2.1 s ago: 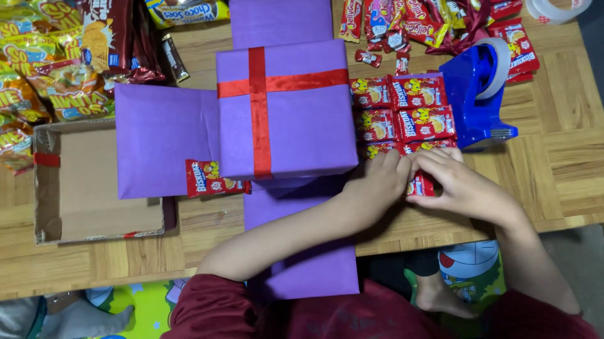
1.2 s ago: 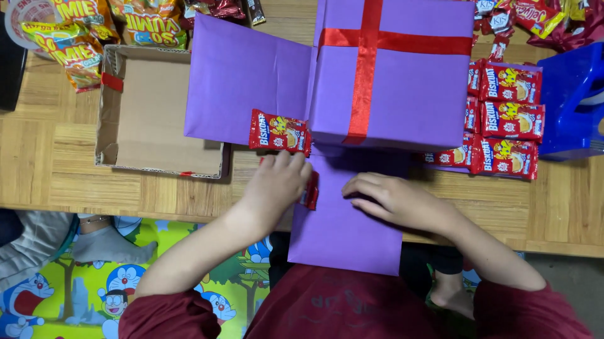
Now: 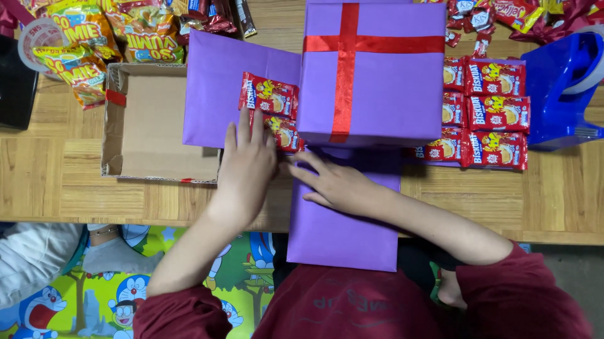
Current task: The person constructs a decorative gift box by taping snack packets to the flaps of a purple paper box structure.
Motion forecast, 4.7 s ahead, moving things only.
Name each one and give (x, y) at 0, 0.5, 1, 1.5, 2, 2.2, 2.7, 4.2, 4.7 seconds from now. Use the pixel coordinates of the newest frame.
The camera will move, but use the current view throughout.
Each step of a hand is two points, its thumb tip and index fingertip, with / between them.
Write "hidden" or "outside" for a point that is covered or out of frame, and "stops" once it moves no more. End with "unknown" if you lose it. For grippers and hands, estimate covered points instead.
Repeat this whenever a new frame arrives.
red Biskuat snack packet: hidden hidden hidden outside outside (559, 52) (462, 169) (266, 62) (278, 66)
left hand: (264, 150)/(271, 134) (380, 208)/(386, 214) (534, 98)/(543, 83) (514, 62)/(522, 32) (524, 66)/(530, 22) (525, 87)/(532, 44) (429, 192)/(438, 147) (250, 74)/(255, 37) (272, 82)/(272, 43)
right hand: (307, 194)/(293, 169) (397, 195)/(396, 194) outside outside (593, 31)/outside (551, 75)/(596, 42) (457, 193)/(479, 163) (245, 170)/(245, 134) (255, 168)/(246, 138)

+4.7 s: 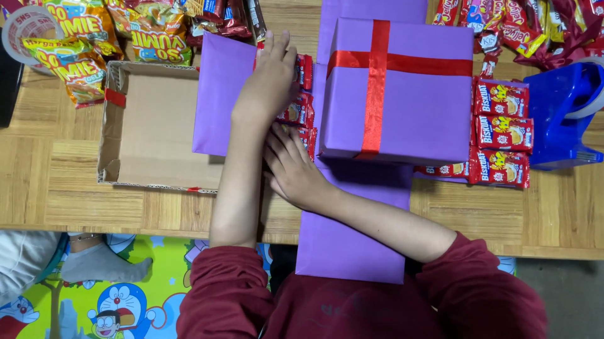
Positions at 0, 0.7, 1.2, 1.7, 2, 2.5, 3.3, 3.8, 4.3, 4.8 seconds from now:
piece of clear tape: hidden hidden hidden hidden hidden hidden (569, 153) (580, 154) (563, 177) (556, 181)
left hand: (288, 87)/(291, 48) (289, 104)/(303, 62) (283, 100)/(303, 66) (276, 89)/(280, 68) (291, 156)/(290, 149) (413, 264)/(416, 247) (539, 168)/(579, 149) (533, 168)/(577, 152) stops
right hand: (268, 175)/(262, 144) (279, 170)/(275, 157) (276, 177)/(268, 153) (296, 186)/(300, 183) (344, 199)/(356, 202) (396, 196)/(409, 208) (581, 146)/(572, 152) (589, 152)/(591, 154) (570, 183)/(572, 180) (561, 186)/(566, 185)

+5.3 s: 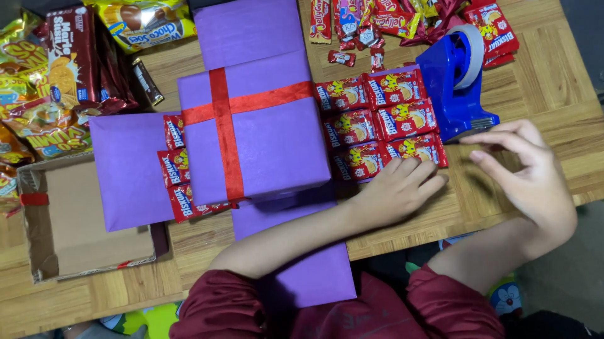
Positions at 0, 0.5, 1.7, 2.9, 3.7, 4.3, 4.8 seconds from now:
piece of clear tape: (462, 141) (332, 200) hidden hidden hidden hidden hidden
left hand: (429, 188)/(437, 173) (327, 224)/(328, 206) (153, 134)/(131, 113) (191, 174)/(197, 146) (205, 173)/(208, 149) (208, 168)/(209, 147) (213, 176)/(213, 153)
right hand: (472, 161)/(468, 143) (357, 228)/(342, 202) (233, 239)/(210, 223) (211, 218)/(191, 209) stops

